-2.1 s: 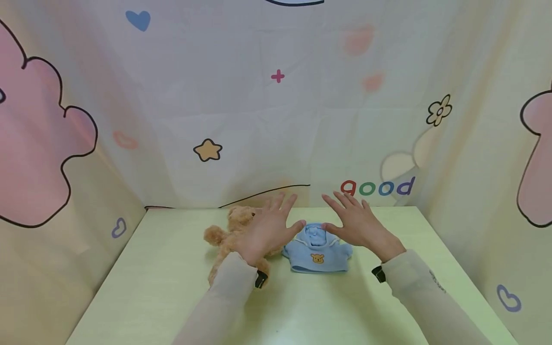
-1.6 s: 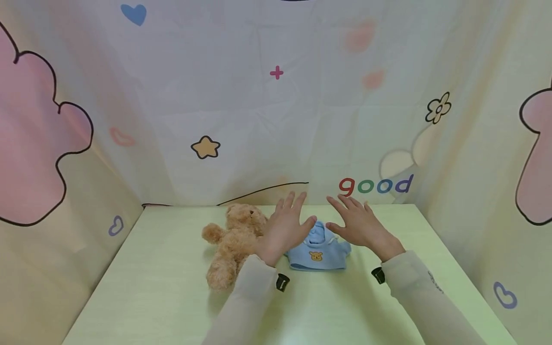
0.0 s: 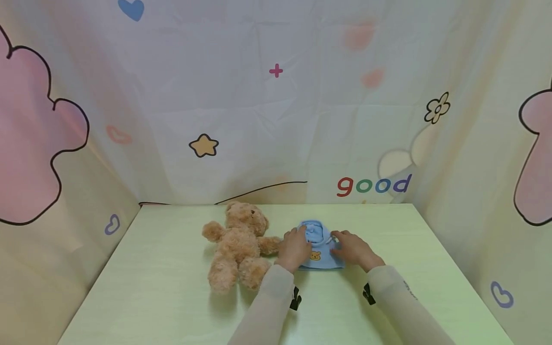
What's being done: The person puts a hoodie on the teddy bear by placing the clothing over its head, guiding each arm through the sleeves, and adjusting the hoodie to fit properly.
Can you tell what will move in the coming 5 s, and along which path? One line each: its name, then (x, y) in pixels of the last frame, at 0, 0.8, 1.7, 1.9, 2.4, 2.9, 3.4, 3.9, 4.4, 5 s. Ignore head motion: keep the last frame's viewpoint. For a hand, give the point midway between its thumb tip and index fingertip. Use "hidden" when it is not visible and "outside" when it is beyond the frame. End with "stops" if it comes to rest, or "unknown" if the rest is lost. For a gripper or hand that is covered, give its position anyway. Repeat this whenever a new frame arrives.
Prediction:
small light blue hoodie: (318, 247) (317, 251) (323, 245) (324, 240) (323, 223) (316, 213) (298, 205) (273, 199) (250, 211) (243, 225)
left hand: (309, 230) (304, 240) (307, 230) (308, 226) (306, 209) (297, 199) (283, 190) (261, 185) (240, 194) (230, 207)
right hand: (330, 238) (332, 240) (338, 230) (338, 225) (339, 210) (332, 201) (317, 193) (295, 191) (274, 204) (268, 221)

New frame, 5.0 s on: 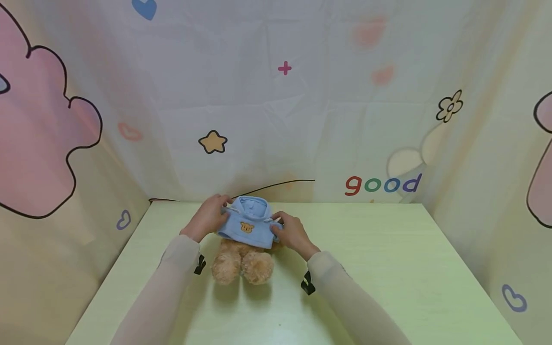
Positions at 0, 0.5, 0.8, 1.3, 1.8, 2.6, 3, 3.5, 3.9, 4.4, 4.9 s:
tan plush teddy bear: (243, 251) (242, 252) (242, 254) (267, 257) (294, 257) (299, 255) (302, 256) (290, 237) stops
small light blue hoodie: (249, 222) (249, 224) (251, 225) (270, 227) (291, 227) (295, 228) (296, 228) (292, 226) stops
left hand: (237, 205) (233, 213) (234, 216) (252, 222) (272, 225) (281, 230) (285, 236) (277, 231) (277, 234) (278, 232) (281, 225)
right hand: (274, 219) (275, 225) (275, 230) (295, 227) (317, 226) (321, 222) (315, 231) (313, 234) (309, 236) (310, 232) (306, 226)

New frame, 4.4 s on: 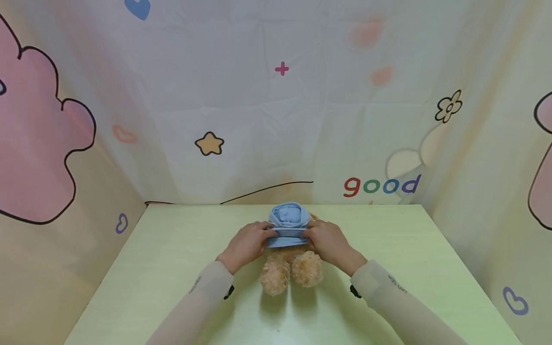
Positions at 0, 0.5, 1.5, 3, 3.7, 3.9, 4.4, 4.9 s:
small light blue hoodie: (288, 226) (290, 230) (282, 218) (289, 188) (289, 195) stops
left hand: (276, 234) (279, 227) (272, 214) (281, 184) (282, 189) (283, 191) (280, 192) (276, 198)
right hand: (309, 235) (305, 228) (298, 214) (303, 181) (301, 190) (301, 190) (305, 188) (308, 196)

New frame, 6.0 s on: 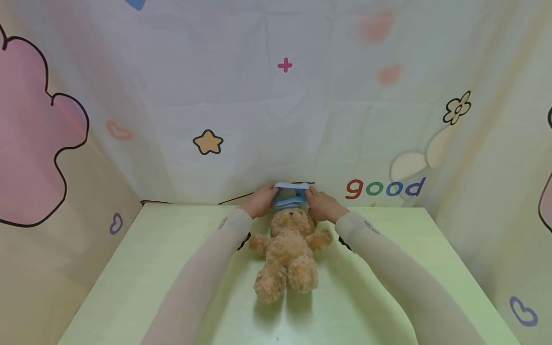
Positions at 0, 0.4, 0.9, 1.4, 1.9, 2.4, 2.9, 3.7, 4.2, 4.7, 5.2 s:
small light blue hoodie: (292, 196) (292, 200) (292, 203) (291, 203) (293, 205) (293, 207) (291, 207) stops
left hand: (280, 195) (280, 204) (284, 210) (285, 216) (287, 214) (287, 217) (284, 222) (286, 220) (283, 225) (283, 219) (278, 223)
right hand: (308, 198) (311, 207) (307, 211) (305, 214) (305, 210) (306, 216) (305, 221) (301, 222) (304, 222) stops

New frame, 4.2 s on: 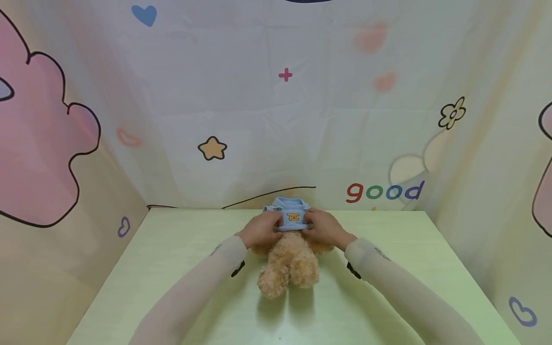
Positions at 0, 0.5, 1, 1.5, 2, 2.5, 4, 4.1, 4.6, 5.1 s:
tan plush teddy bear: (290, 252) (291, 251) (290, 251) (289, 251) (291, 251) (290, 252) (299, 261) (299, 261) (293, 256) (292, 257)
small light blue hoodie: (292, 214) (293, 213) (291, 214) (291, 215) (292, 214) (291, 214) (290, 208) (290, 208) (305, 209) (311, 220)
left hand: (285, 227) (285, 222) (280, 226) (277, 226) (281, 223) (278, 231) (287, 224) (288, 224) (290, 208) (298, 210)
right hand: (305, 225) (306, 223) (308, 226) (309, 224) (312, 224) (305, 225) (303, 228) (303, 229) (300, 228) (300, 206)

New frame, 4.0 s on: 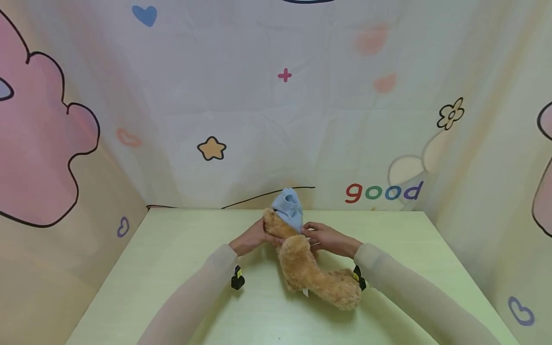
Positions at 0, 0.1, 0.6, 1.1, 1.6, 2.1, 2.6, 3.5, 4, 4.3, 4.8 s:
tan plush teddy bear: (298, 262) (299, 262) (292, 256) (291, 257) (293, 258) (295, 257) (284, 263) (287, 272) (296, 275) (291, 274) (287, 277)
small light blue hoodie: (289, 208) (289, 208) (304, 209) (310, 220) hidden hidden hidden (291, 226) (292, 230) (289, 230) (290, 235)
left hand: (286, 224) (287, 224) (289, 208) (297, 210) (299, 212) (288, 207) (283, 216) (285, 233) (283, 235) (282, 238) (278, 244)
right hand: (303, 228) (303, 229) (299, 228) (299, 206) (300, 210) (304, 210) (302, 222) (304, 236) (308, 236) (301, 239) (302, 246)

